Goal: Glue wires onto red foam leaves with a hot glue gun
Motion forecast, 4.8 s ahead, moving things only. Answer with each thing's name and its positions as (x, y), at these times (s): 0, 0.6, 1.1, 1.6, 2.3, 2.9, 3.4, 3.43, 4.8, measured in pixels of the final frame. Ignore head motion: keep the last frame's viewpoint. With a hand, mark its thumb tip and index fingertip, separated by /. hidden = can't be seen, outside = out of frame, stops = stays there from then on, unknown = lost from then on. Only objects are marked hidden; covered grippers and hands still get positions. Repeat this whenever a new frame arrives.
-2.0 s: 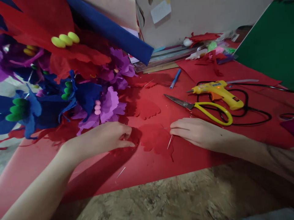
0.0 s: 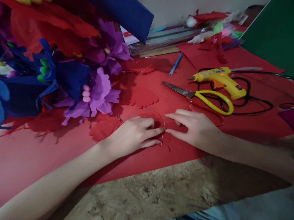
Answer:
thin silver wire: (163, 132) (163, 132) (164, 131) (172, 123) (174, 122) (174, 137) (168, 139) (167, 139) (167, 132)
red foam leaf: (154, 131) (154, 131) (154, 131) (156, 129) (153, 122) (158, 131) (156, 131) (156, 131) (158, 130)
left hand: (160, 143)/(163, 130) (159, 138)/(165, 130) (159, 137)/(162, 125) (167, 151)/(164, 136) (173, 148)/(170, 145) (153, 118)/(153, 121) (156, 121)/(156, 113) (154, 120)/(155, 113) (154, 131)/(163, 133)
right hand: (167, 128)/(165, 117) (159, 142)/(165, 119) (161, 141)/(167, 119) (171, 135)/(172, 112) (173, 132)/(172, 112) (174, 147)/(166, 115) (168, 154)/(159, 121) (168, 153)/(159, 120) (166, 144)/(165, 117)

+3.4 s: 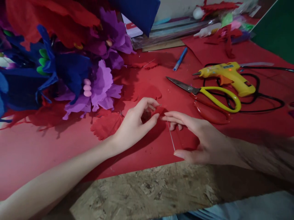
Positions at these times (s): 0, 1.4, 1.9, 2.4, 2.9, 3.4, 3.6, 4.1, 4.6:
thin silver wire: (171, 136) (170, 129) stops
left hand: (157, 116)/(159, 108) (157, 127)/(166, 130) (158, 128)/(165, 130) (158, 127)/(166, 130) (160, 127)/(164, 131) (163, 122)/(155, 131) (160, 122)/(157, 126) (159, 122)/(161, 124) (171, 137)/(173, 118)
right hand: (172, 150)/(162, 116) (169, 140)/(168, 114) (171, 143)/(169, 111) (171, 135)/(170, 113) (184, 135)/(172, 130) stops

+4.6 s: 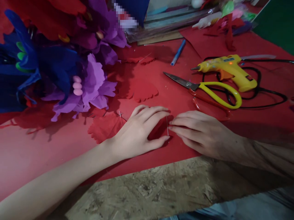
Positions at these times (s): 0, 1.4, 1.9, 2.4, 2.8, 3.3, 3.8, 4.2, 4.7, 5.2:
yellow hot glue gun: (226, 66) (226, 66) (226, 66) (226, 66) (226, 62) (256, 10) hidden hidden (227, 83) (217, 87)
left hand: (169, 137)/(171, 117) (170, 145)/(167, 115) (171, 146)/(167, 116) (170, 145)/(167, 116) (170, 145)/(167, 116) (170, 145)/(167, 117) (170, 144)/(169, 119) (171, 144)/(168, 118) (172, 148)/(169, 114) (161, 127)/(169, 115)

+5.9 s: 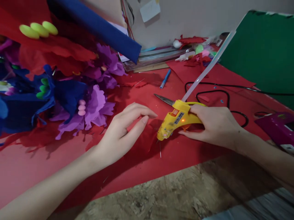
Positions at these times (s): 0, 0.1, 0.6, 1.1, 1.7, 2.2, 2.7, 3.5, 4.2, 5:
yellow hot glue gun: (178, 119) (180, 118) (182, 119) (178, 122) (173, 126) (172, 127) (171, 128) (174, 123) (176, 116) (183, 109)
red foam leaf: (147, 138) (147, 138) (147, 138) (147, 138) (147, 138) (147, 138) (147, 138) (147, 138) (149, 142) (153, 136)
left hand: (146, 117)/(155, 120) (164, 102)/(168, 106) (209, 90)/(193, 99) (204, 88)/(195, 102) (196, 95)/(190, 110) (191, 97)/(183, 112) (192, 97)/(186, 114) (154, 114)/(161, 114) (148, 143)/(152, 139) (153, 141)/(156, 134)
right hand: (180, 128)/(186, 115) (180, 128)/(186, 115) (181, 132)/(187, 114) (184, 131)/(187, 116) (184, 132)/(185, 116) (184, 132)/(186, 119) (182, 132)/(187, 120) (184, 131)/(187, 115) (185, 122)/(190, 112) (191, 113)/(196, 106)

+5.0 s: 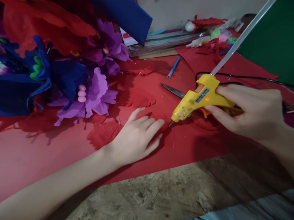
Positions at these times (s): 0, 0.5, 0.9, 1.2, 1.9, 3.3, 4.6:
thin silver wire: (173, 134) (173, 134) (173, 134) (173, 134) (173, 134) (169, 131) (169, 128)
left hand: (159, 133)/(162, 126) (159, 123)/(157, 126) (154, 124)/(154, 127) (151, 124)/(154, 126) (153, 125)/(168, 112) (171, 146)/(169, 113) (174, 142)/(169, 113)
right hand: (205, 105)/(212, 96) (205, 108)/(211, 97) (207, 108)/(213, 99) (204, 109)/(210, 98) (203, 109)/(209, 99) (204, 110)/(204, 98) (207, 109)/(212, 101)

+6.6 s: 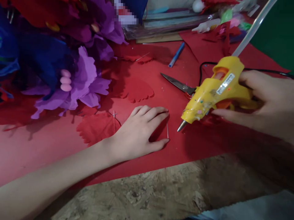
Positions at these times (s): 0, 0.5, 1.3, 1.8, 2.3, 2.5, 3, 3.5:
yellow hot glue gun: (220, 90) (213, 95) (204, 98) (205, 98) (204, 98) (204, 99) (206, 97) (208, 100)
left hand: (167, 140)/(168, 116) (172, 143)/(169, 117) (164, 133)/(168, 111) (167, 135)/(168, 111) (174, 143)/(169, 111) (171, 141)/(169, 112) (171, 140)/(169, 112) (172, 140)/(169, 107)
right hand: (216, 114)/(222, 91) (202, 120)/(218, 95) (199, 121)/(210, 97) (198, 120)/(211, 96) (196, 119)/(209, 97) (195, 121)/(209, 95) (199, 119)/(212, 96) (204, 118)/(213, 102)

